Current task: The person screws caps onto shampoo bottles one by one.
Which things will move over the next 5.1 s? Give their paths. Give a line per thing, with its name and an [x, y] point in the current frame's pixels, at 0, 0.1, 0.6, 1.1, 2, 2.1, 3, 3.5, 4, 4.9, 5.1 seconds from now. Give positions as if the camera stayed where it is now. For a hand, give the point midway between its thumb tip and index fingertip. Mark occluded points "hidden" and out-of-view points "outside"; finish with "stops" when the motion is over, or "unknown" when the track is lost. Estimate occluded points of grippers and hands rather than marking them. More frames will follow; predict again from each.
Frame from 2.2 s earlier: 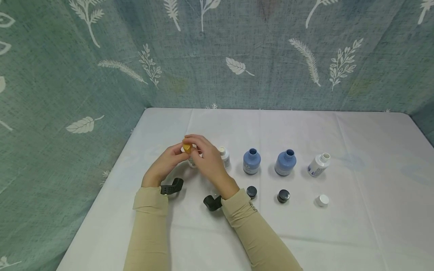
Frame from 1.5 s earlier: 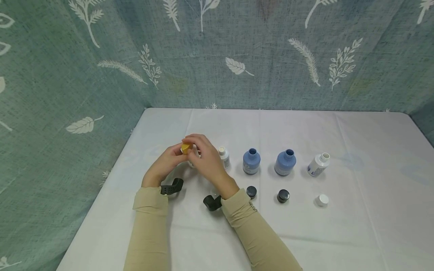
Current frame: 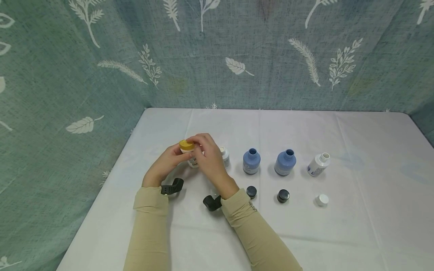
yellow bottle cap: [186, 145] [187, 145] [187, 145] [187, 145] [186, 145] [186, 145] [182, 144] [177, 147] stops
white shampoo bottle with yellow-marked label: [191, 159] [191, 159] [191, 159] [191, 159] [191, 160] [191, 160] [187, 158] [182, 159] stops
left hand: [187, 149] [187, 149] [186, 149] [186, 148] [179, 146] [178, 146] [173, 147] [167, 149] [161, 133] [175, 122] [185, 124]
right hand: [184, 142] [184, 142] [183, 144] [182, 145] [180, 141] [180, 142] [178, 146] [175, 149] [177, 141] [200, 129] [208, 140]

